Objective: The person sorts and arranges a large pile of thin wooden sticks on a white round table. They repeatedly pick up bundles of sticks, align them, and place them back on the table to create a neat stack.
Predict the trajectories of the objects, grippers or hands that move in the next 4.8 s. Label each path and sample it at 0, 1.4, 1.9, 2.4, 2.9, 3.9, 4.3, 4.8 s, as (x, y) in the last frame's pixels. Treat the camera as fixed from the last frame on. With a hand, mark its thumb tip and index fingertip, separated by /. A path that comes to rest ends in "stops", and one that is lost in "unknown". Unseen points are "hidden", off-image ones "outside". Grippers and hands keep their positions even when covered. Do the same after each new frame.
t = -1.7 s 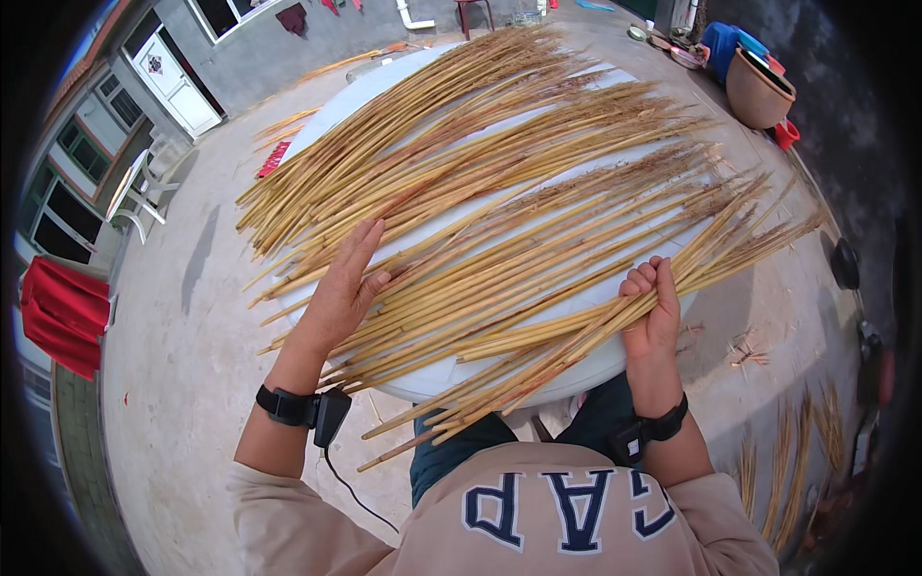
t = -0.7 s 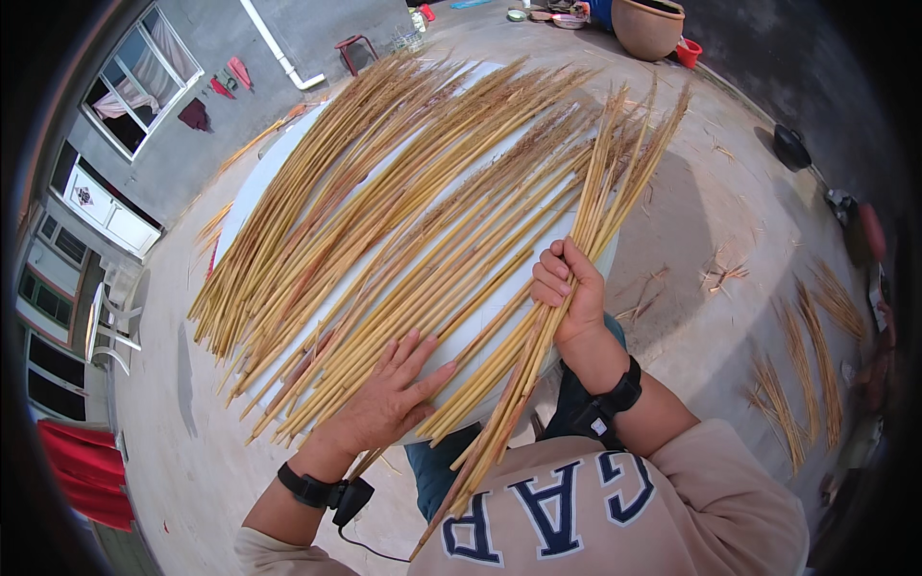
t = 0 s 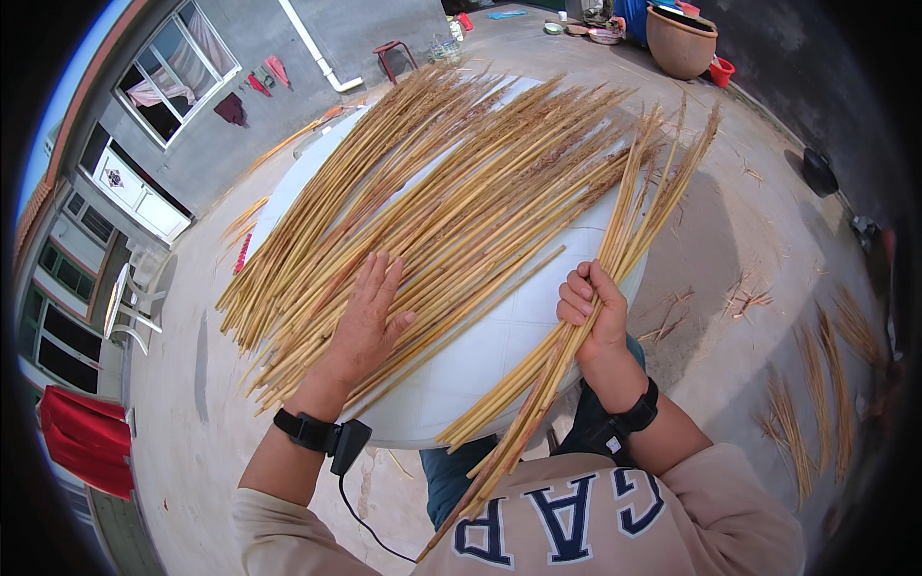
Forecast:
loose spread of yellow stalks: (454, 245) (480, 254) (478, 254) (473, 256) (471, 260) (469, 263) stops
left hand: (409, 312)/(398, 262) (391, 250)/(386, 237) (372, 245)/(372, 237) (355, 239)/(345, 231) (358, 245)/(351, 243) (356, 279)/(352, 281) (289, 250)/(288, 244) (487, 359)/(506, 330)
right hand: (596, 262)/(588, 273) (598, 261)/(588, 273) (597, 261)/(587, 273) (597, 261)/(587, 273) (598, 261)/(587, 273) (596, 260)/(586, 272) (594, 259)/(584, 269) (586, 263)/(568, 263)

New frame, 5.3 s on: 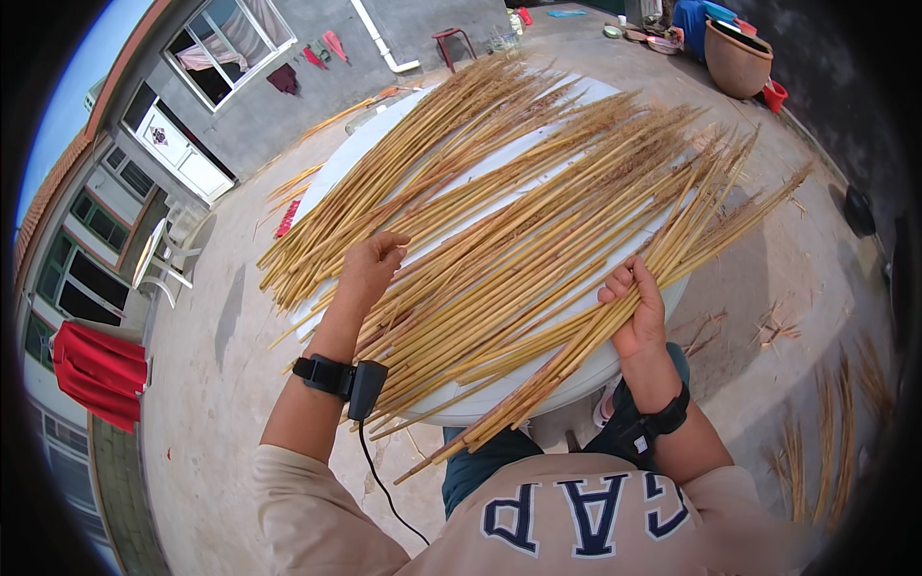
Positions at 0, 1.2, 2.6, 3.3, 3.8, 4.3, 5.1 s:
left hand: (405, 251)/(406, 242) (463, 341)/(479, 319) (398, 276)/(397, 253) (389, 265)/(393, 254) (393, 253)/(389, 248) (373, 240)/(371, 239) (398, 253)/(393, 247)

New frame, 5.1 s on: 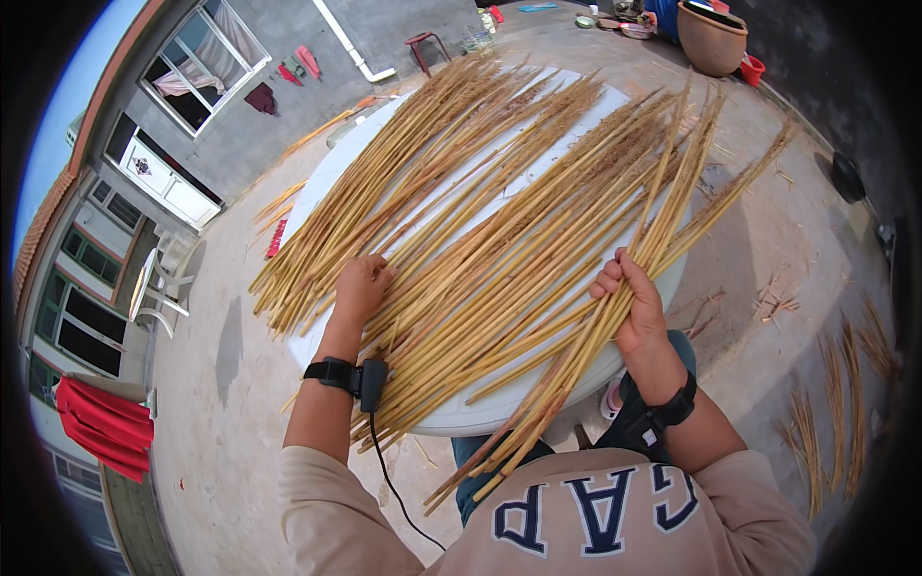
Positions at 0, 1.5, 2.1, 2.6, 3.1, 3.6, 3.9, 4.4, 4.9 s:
left hand: (387, 268)/(381, 262) (325, 248)/(331, 251) (506, 378)/(511, 361) (444, 329)/(442, 316) (384, 289)/(380, 281) (410, 305)/(401, 286) (399, 296)/(390, 290) (381, 278)/(376, 273) (396, 300)/(393, 296)

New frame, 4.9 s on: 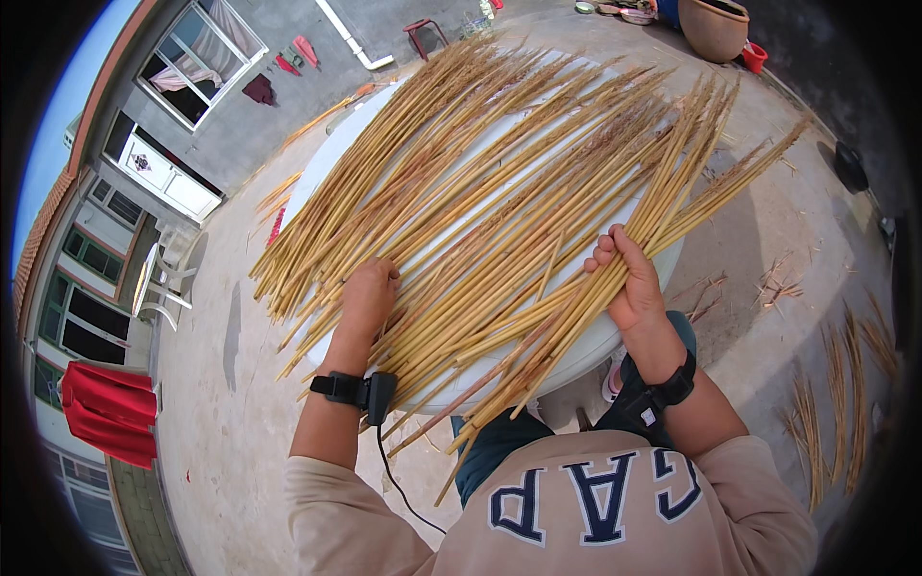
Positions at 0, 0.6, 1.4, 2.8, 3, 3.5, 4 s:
loose spread of yellow stalks: (498, 248) (508, 247) (508, 247) (495, 261) (493, 264) (485, 262) (479, 245)
left hand: (394, 280)/(391, 275) (421, 296)/(436, 275) (395, 336)/(400, 322) (379, 339)/(375, 308) (423, 363)/(413, 313) (463, 403)/(446, 326) (457, 378)/(444, 320)

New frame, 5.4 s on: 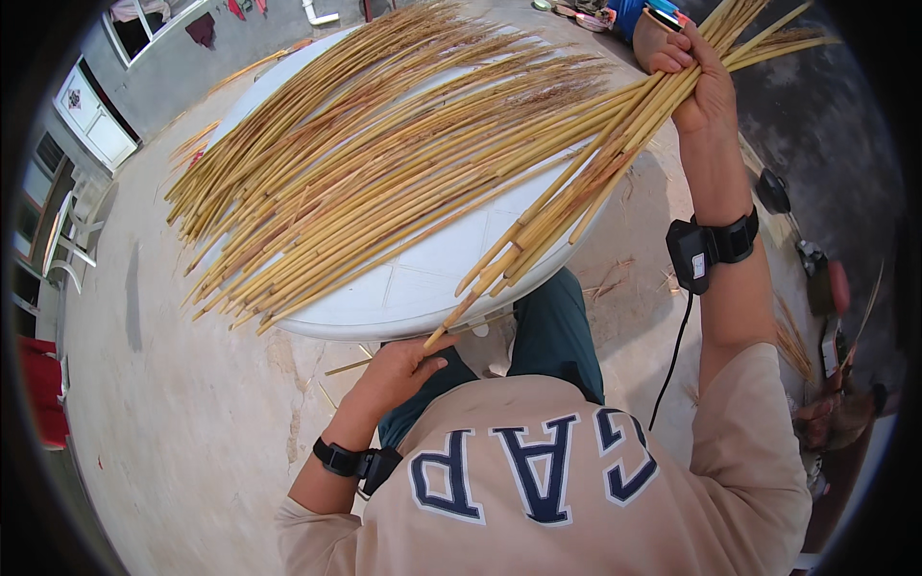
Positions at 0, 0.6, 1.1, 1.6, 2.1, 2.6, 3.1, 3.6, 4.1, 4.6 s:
bundle of yellow stalks: (663, 94) (702, 25) outside outside outside outside (525, 6) (554, 11) (481, 14) (276, 31)
single short yellow stick: (396, 354) (398, 391) (235, 52) outside hidden hidden hidden hidden hidden hidden
left hand: (445, 364)/(444, 339) (378, 394)/(388, 384) (265, 93)/(296, 71) (469, 15)/(480, 6) (531, 72)/(524, 58) (562, 94)/(546, 66) (565, 135)/(553, 93) (576, 175)/(554, 121) (455, 176)/(431, 151) (221, 133)/(210, 121)

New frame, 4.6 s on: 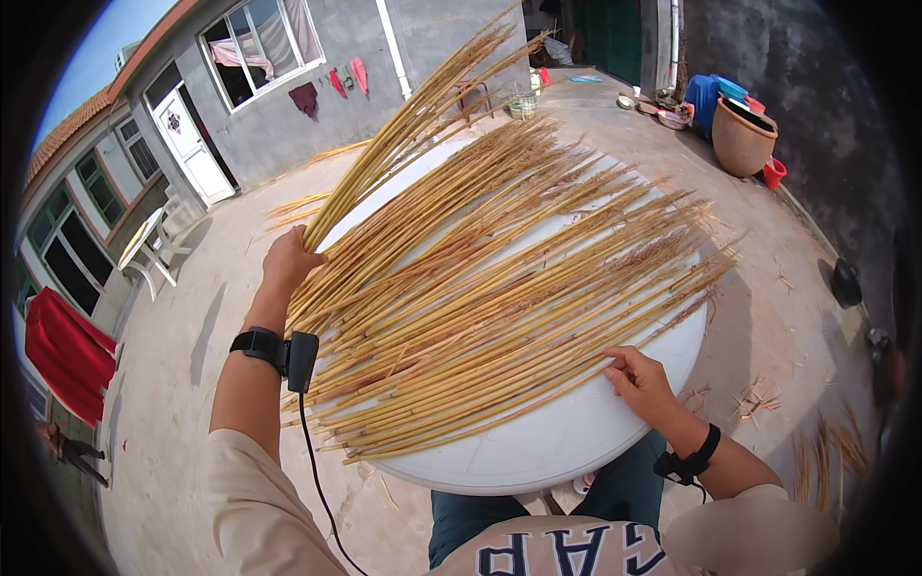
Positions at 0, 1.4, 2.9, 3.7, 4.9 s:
bundle of yellow stalks: (377, 161) (399, 202) hidden hidden hidden
loose spread of yellow stalks: (504, 320) (504, 320) (527, 327) (471, 347) (456, 351)
left hand: (322, 260)/(311, 243) (331, 254)/(322, 242) (485, 437)/(453, 377) (503, 446)/(477, 400) (498, 450)/(480, 403)
right hand: (609, 372)/(608, 355) (620, 379)/(620, 366) (609, 367)/(606, 360) (524, 286)/(521, 253) (444, 320)/(436, 287)

